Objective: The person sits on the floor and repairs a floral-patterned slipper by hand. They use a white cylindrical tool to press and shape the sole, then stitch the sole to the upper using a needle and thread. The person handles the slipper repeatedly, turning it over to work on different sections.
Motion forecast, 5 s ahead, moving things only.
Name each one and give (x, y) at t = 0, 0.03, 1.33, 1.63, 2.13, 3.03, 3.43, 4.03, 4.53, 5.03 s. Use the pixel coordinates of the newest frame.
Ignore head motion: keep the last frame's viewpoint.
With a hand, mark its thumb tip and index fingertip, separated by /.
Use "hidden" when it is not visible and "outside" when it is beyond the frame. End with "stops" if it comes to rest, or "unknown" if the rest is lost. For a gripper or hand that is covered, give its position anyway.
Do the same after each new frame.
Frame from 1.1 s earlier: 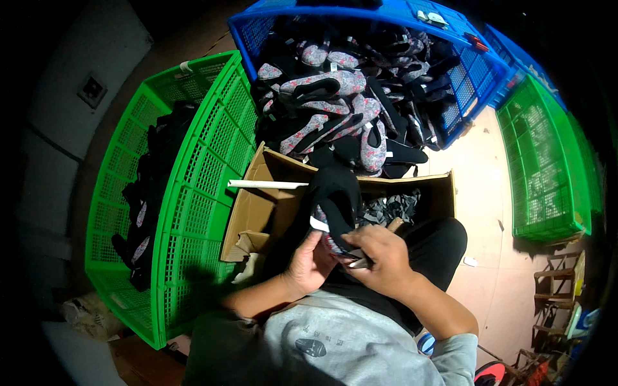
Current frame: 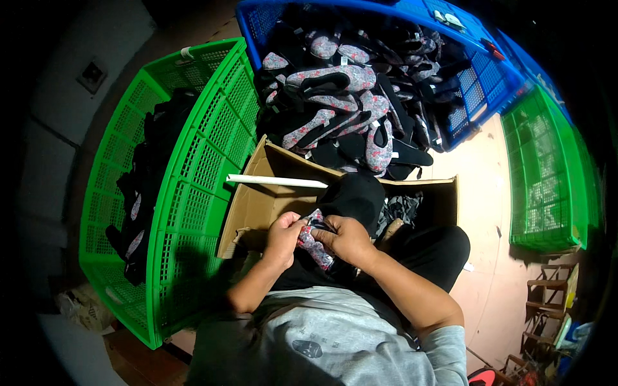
black slipper with floral lining: (315, 243) (316, 242) (332, 219) (339, 218) (337, 221) (342, 212) (339, 213) (345, 221) (336, 223) (333, 212)
small dark thread snips: (323, 226) (324, 225) (349, 198) (355, 198) (357, 201) (367, 210) (384, 220) (374, 211) (351, 224) (343, 220)
left hand: (305, 220)/(303, 222) (306, 220)/(305, 222) (329, 228)/(325, 222) (339, 233)/(332, 224) (337, 234)/(329, 226) (339, 224)/(339, 202) (337, 227)/(337, 206) (339, 235)/(341, 214) (328, 218)/(331, 204) (319, 198)/(318, 195)
right hand: (314, 232)/(325, 236) (315, 230)/(327, 235) (339, 203)/(345, 211) (344, 203)/(348, 210) (346, 203)/(353, 210) (347, 212)/(351, 216) (368, 221)/(365, 208) (365, 218)/(374, 213) (348, 233)/(353, 227) (342, 230)/(346, 225)

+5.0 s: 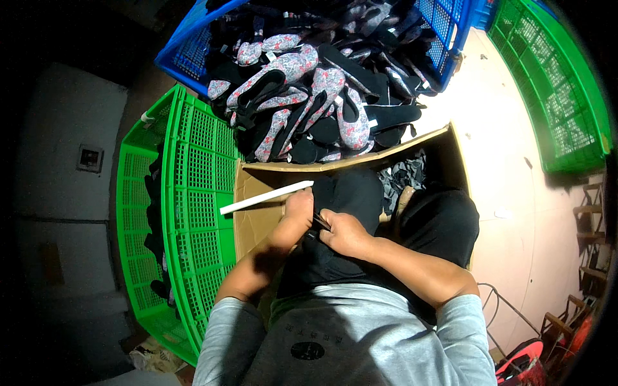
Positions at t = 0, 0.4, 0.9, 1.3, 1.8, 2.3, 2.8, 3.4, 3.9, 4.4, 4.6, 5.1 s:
black slipper with floral lining: (321, 210) (317, 206) (324, 210) (344, 215) (350, 206) (347, 238) (313, 212) (302, 214) (310, 219) (306, 220) (316, 218) (355, 191)
small dark thread snips: (322, 222) (334, 231) (367, 204) (395, 180) (407, 172) (402, 178) (389, 191) (376, 204) (366, 215) (387, 212) (396, 210) (420, 206)
left hand: (310, 198)/(309, 195) (305, 211)/(304, 207) (307, 219)/(310, 214) (320, 237)/(333, 223) (301, 232)/(300, 202) (329, 223)/(361, 228) (303, 193)/(320, 196) (284, 192)/(291, 187) (268, 189)/(285, 182) (268, 190)/(272, 186) (271, 193)/(280, 186) (258, 189)/(283, 181)
right hand: (323, 233)/(328, 225) (328, 240)/(333, 235) (365, 191)/(365, 184) (381, 181)/(377, 178) (394, 169)/(389, 169) (386, 177)/(376, 176) (367, 191)/(363, 183) (343, 220)/(334, 212) (349, 220)/(341, 219) (357, 213)/(353, 209) (369, 206)/(365, 203) (396, 203)/(394, 202)

